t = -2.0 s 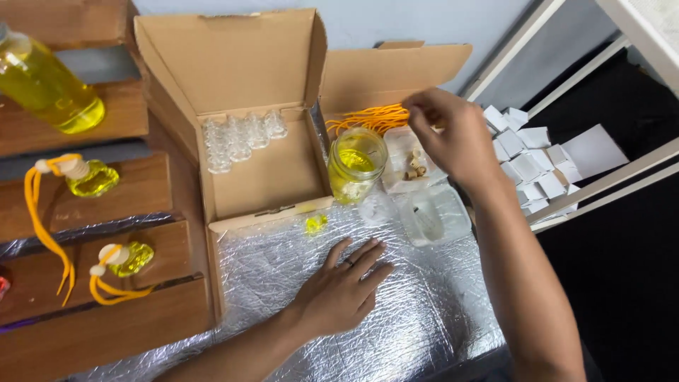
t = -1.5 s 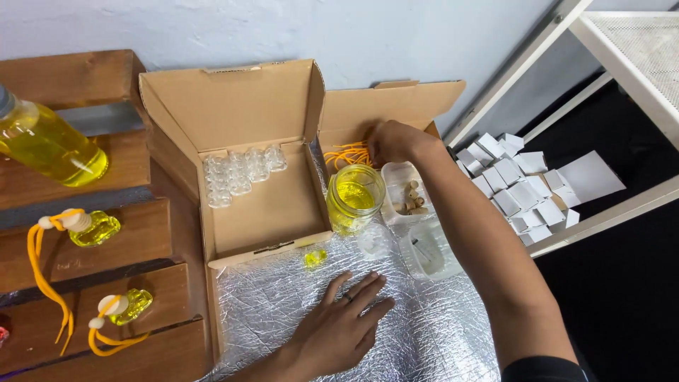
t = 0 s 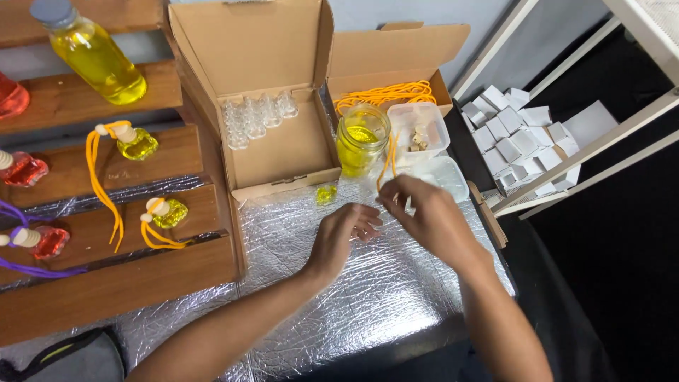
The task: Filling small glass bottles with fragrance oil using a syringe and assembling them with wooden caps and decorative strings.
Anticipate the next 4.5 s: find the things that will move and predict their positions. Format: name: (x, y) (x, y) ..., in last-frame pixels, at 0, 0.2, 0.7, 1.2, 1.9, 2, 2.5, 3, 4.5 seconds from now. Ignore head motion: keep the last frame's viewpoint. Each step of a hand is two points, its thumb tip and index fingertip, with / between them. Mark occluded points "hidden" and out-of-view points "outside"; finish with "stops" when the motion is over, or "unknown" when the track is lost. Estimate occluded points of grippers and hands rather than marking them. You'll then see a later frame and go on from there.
orange string: (388, 164) (385, 206) (345, 284) (353, 302) (363, 311) (370, 308) (347, 318) stops
left hand: (356, 206)/(377, 215) (364, 206)/(374, 220) (349, 219)/(350, 215) (333, 236)/(333, 229) (335, 232)/(339, 231) (335, 234)/(333, 232) (330, 230)/(335, 233) (329, 229)/(337, 232) (325, 225)/(327, 218)
right hand: (382, 205)/(379, 195) (368, 251)/(364, 240) (349, 308)/(347, 303) (338, 229)/(334, 225) (401, 186)/(400, 183) (418, 142)/(416, 139) (401, 139)/(394, 139) (411, 132)/(404, 119) (333, 226)/(326, 213)

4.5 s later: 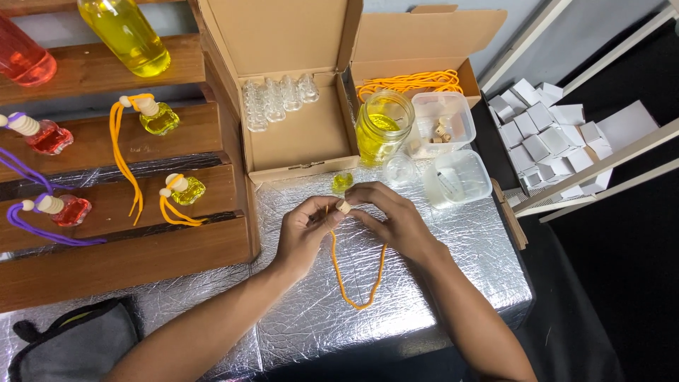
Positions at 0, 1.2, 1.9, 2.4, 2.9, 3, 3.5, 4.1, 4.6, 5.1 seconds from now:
orange string: (360, 306) (352, 302) (347, 305) (347, 300) (344, 302) (344, 303) (336, 298) (327, 290) (312, 258) (311, 259)
small wooden cap: (344, 206) (325, 275) (347, 217) (345, 211) (327, 199) stops
left hand: (342, 213)/(343, 206) (321, 209)/(340, 205) (344, 218)/(347, 210) (340, 210)/(351, 199) (325, 203)/(333, 195) (321, 201)/(330, 193) (313, 196)/(325, 197) (311, 198)/(316, 199) (318, 196)/(322, 186) (319, 198)/(329, 193)
right hand: (350, 214)/(344, 200) (324, 283)/(307, 272) (349, 220)/(347, 212) (352, 218)/(353, 205) (330, 241)/(341, 222) (319, 240)/(321, 227) (315, 241)/(313, 225) (329, 220)/(322, 216) (345, 210)/(345, 209) (347, 210)/(341, 205)

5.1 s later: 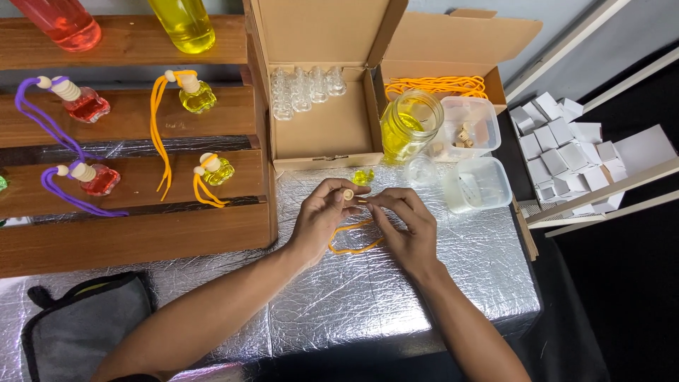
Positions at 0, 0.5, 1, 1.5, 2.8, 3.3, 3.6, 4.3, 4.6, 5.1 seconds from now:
orange string: (333, 249) (337, 251) (343, 251) (338, 253) (329, 260) (329, 278) (333, 280) (331, 268) (330, 266) (334, 257)
small wooden cap: (347, 194) (358, 199) (359, 203) (360, 202) (357, 201) (355, 198) (353, 201) (356, 202) (354, 201) (358, 205)
left hand: (345, 190)/(354, 187) (358, 203)/(359, 190) (356, 209)/(362, 198) (355, 205)/(360, 193) (351, 202)/(356, 192) (348, 202)/(352, 190) (353, 206)/(356, 198) (351, 201)/(359, 187) (351, 200)/(360, 187) (353, 206)/(361, 192)
right hand: (372, 205)/(368, 199) (366, 207)/(368, 206) (370, 208)/(367, 207) (369, 207)/(371, 210) (357, 205)/(354, 203) (361, 202)/(358, 198) (362, 206)/(360, 204) (362, 207)/(362, 207) stops

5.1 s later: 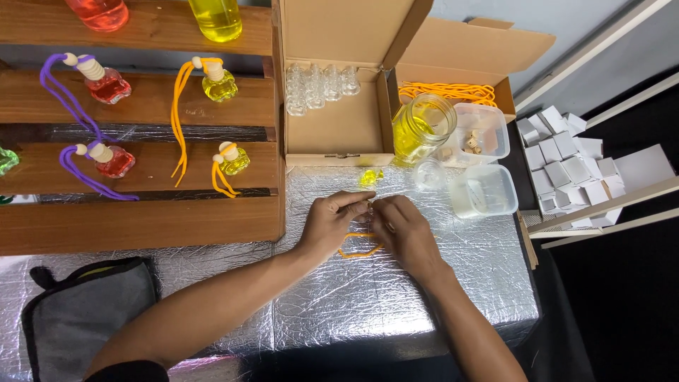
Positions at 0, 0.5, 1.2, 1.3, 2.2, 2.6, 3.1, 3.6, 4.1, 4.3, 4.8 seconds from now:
orange string: (344, 254) (342, 253) (342, 251) (342, 250) (340, 250) (329, 263) (331, 259) (334, 257) (338, 256) (342, 256) (344, 257)

